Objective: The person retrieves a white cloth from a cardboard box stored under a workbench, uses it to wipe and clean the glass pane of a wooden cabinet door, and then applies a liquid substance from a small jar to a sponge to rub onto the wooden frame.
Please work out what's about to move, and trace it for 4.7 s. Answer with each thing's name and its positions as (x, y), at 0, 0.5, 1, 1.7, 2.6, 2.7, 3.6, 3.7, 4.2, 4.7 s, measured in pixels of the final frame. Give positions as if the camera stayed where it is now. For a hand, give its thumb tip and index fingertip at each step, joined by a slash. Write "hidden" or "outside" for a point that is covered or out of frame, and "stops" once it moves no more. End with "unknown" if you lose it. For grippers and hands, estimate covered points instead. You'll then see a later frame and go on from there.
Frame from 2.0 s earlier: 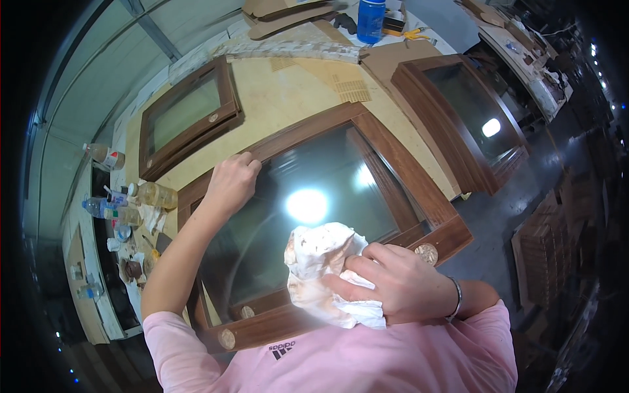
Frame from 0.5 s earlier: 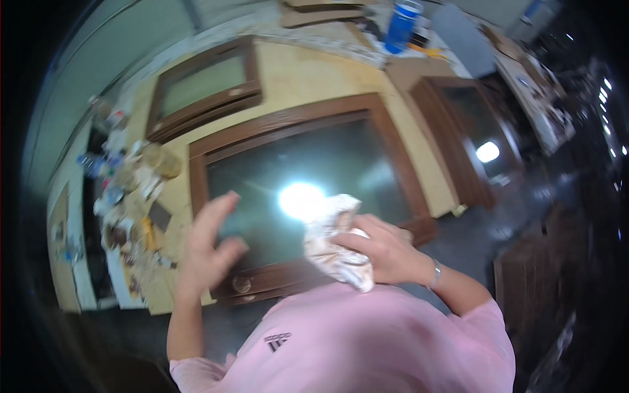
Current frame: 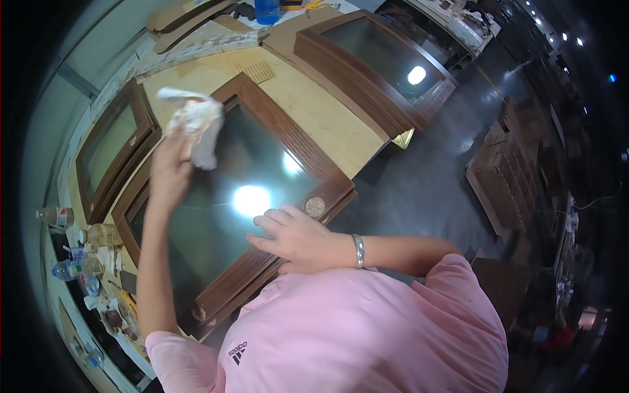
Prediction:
wooden cabinet door with glass pane: (234, 201) (235, 203) (239, 205) (242, 196) (228, 208) (225, 209) (154, 200) (182, 202) (232, 195) (236, 193)
stained white wiping cloth: (197, 123) (116, 213) (132, 253) (165, 214) (126, 235) (119, 255) (144, 323) (159, 321) (133, 298) (198, 240)
left hand: (188, 165)/(190, 143) (102, 234)/(105, 240) (136, 272)/(128, 255) (165, 242)/(164, 221) (126, 260)/(115, 242) (121, 277)/(108, 262) (101, 297)/(109, 304) (114, 292)/(123, 304) (103, 302)/(108, 297) (189, 257)/(175, 235)
right hand: (285, 267)/(253, 239) (279, 261)/(272, 254) (281, 253)/(273, 249) (340, 197)/(345, 183) (303, 244)/(282, 237) (301, 244)/(285, 237) (119, 36)/(141, 31) (129, 66)/(158, 59) (190, 117)/(203, 109) (209, 140)/(199, 118)

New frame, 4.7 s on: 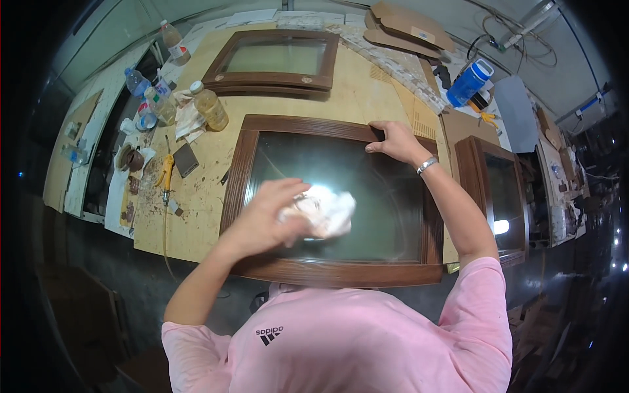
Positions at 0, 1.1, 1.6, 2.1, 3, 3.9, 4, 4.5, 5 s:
stained white wiping cloth: (320, 213) (368, 205) (376, 206) (397, 229) (394, 235) (333, 149) (281, 126) (306, 131) (425, 149)
small light gray sanding pad: (174, 207) hidden (219, 137) (414, 153) hidden (233, 138) (242, 131) (251, 141) (254, 143)
left hand: (299, 217)/(303, 190) (183, 200)/(178, 197) (213, 136)/(221, 131) (394, 150)/(402, 145) (351, 141)/(355, 141) (234, 140)/(237, 131) (237, 137)/(239, 128) (248, 142)/(250, 133) (248, 145)/(249, 137)
right hand: (369, 149)/(374, 126) (335, 234)/(345, 209) (342, 228)/(347, 211) (385, 241)/(404, 212) (384, 246)/(399, 220) (340, 160)/(342, 132) (293, 136)/(290, 117) (318, 137)/(315, 134) (426, 155)/(423, 152)

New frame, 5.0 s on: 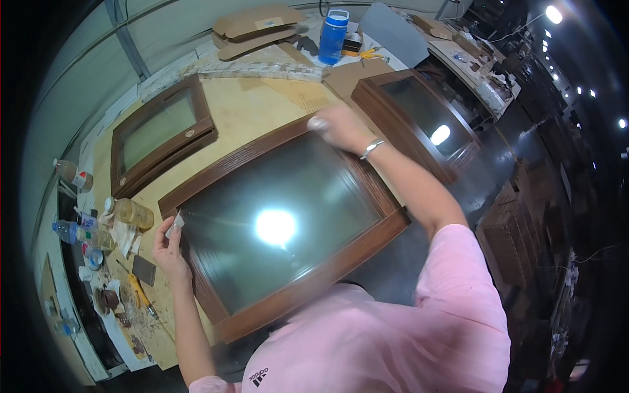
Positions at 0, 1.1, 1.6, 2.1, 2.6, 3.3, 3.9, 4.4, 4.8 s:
stained white wiping cloth: (317, 124) (239, 161) stops
small light gray sanding pad: (177, 223) (180, 237) (163, 198) (179, 221) (166, 211) (189, 270) (178, 293) stops
dark sanding sponge: (143, 269) (143, 269) (143, 269) (143, 269) (143, 269) (143, 269) (149, 258) (167, 250) (167, 250)
left hand: (174, 228)/(171, 220) (166, 239)/(165, 231) (155, 209)/(156, 205) (164, 227)/(164, 221) (158, 224)/(160, 217) (173, 270)/(172, 271) (160, 264)/(147, 257) (147, 313)/(144, 309) (170, 304)/(163, 298)
right hand: (322, 128)/(317, 128) (225, 177)/(221, 163) (228, 176)/(222, 160) (232, 174)/(226, 159) (230, 175)/(225, 159) (231, 173)/(227, 157) (229, 171)/(225, 157) (227, 173)/(222, 158) (230, 168)/(224, 154)

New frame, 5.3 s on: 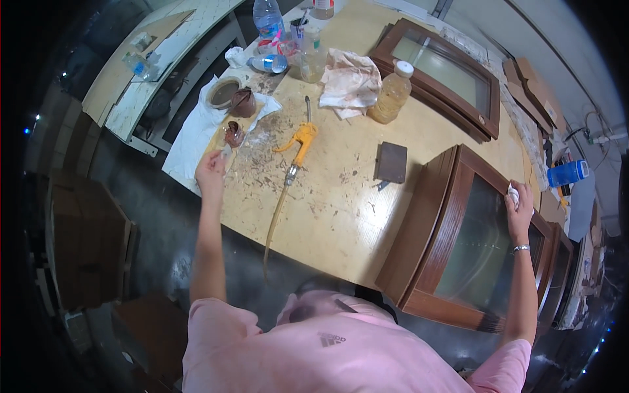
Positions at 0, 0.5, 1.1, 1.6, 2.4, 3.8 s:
stained white wiping cloth: (513, 196) (514, 198) (512, 200) (500, 203) stops
small light gray sanding pad: (224, 152) (280, 170) (275, 172) stops
clear plastic bottle with white cap and green label: (312, 56) (312, 56) (312, 56) (312, 56) (317, 54) (214, 95)
thin metal putty blade: hidden hidden (230, 106) (220, 130) (213, 123) (213, 123)
left hand: (227, 155)/(227, 149) (276, 173)/(274, 164) (234, 117)/(230, 110) (213, 134)/(213, 129) (326, 70)/(314, 60) (191, 106)/(200, 89)
right hand: (508, 196)/(513, 184) (508, 198)/(515, 187) (507, 198)/(511, 186) (496, 205)/(503, 186) stops

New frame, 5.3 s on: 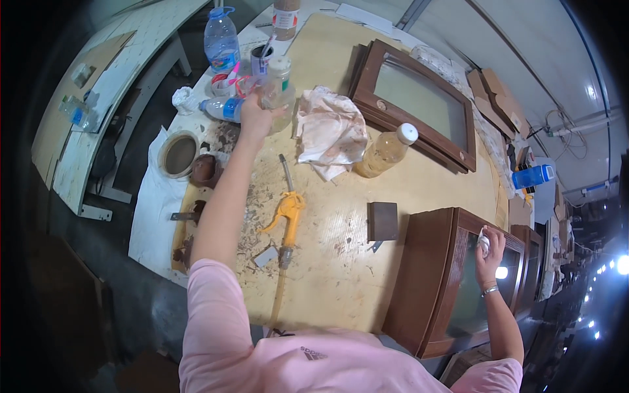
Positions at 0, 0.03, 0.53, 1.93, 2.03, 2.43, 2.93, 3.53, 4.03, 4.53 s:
clear plastic bottle with white cap and green label: (278, 93) (279, 94) (286, 108) stops
thin metal putty blade: (183, 216) (183, 216) (183, 216) (200, 163) (200, 162) (202, 163) (200, 168) (199, 165) (198, 156) (201, 160)
left hand: (285, 108)/(272, 88) (287, 110)/(275, 90) (178, 193)/(172, 183) (194, 158)/(192, 159) (194, 158)/(192, 158) (195, 160)/(194, 159) (197, 163)/(198, 158) (195, 170)/(197, 164) (192, 157)/(195, 154) (194, 158)/(197, 156)
right hand: (481, 247)/(485, 230) (481, 247)/(485, 230) (483, 248)/(488, 232) (484, 249)/(488, 231) (484, 249)/(488, 231) (484, 246)/(489, 229) (279, 209)/(276, 176) (213, 190)/(217, 158) (213, 190)/(216, 161) (213, 188)/(216, 163)

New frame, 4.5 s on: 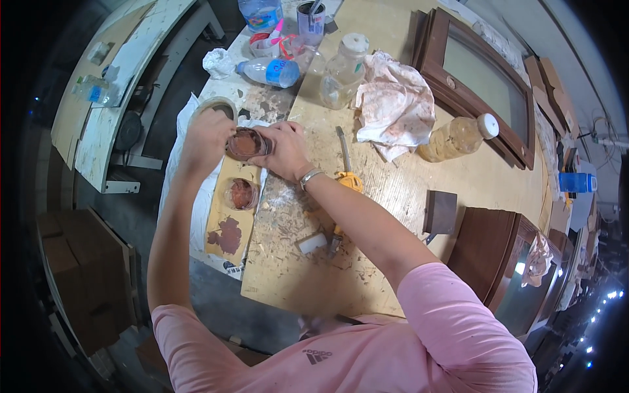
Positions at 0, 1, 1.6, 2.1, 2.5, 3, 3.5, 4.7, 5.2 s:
thin metal putty blade: (237, 135) (244, 144) (257, 143) (247, 143) (238, 144) (232, 141) hidden (248, 139) (236, 141)
cut plastic cup of brown filler: (248, 144) (252, 145) (260, 146) (254, 144) (249, 146) (249, 144) (248, 145) (252, 147) (247, 146)
left hand: (228, 131)/(231, 129) (233, 139)/(230, 136) (251, 143)/(249, 141) (238, 137)/(239, 136) (229, 141)/(228, 137) (228, 138)/(227, 136) (229, 134)/(228, 137) (235, 133)/(233, 131) (232, 135)/(231, 131)

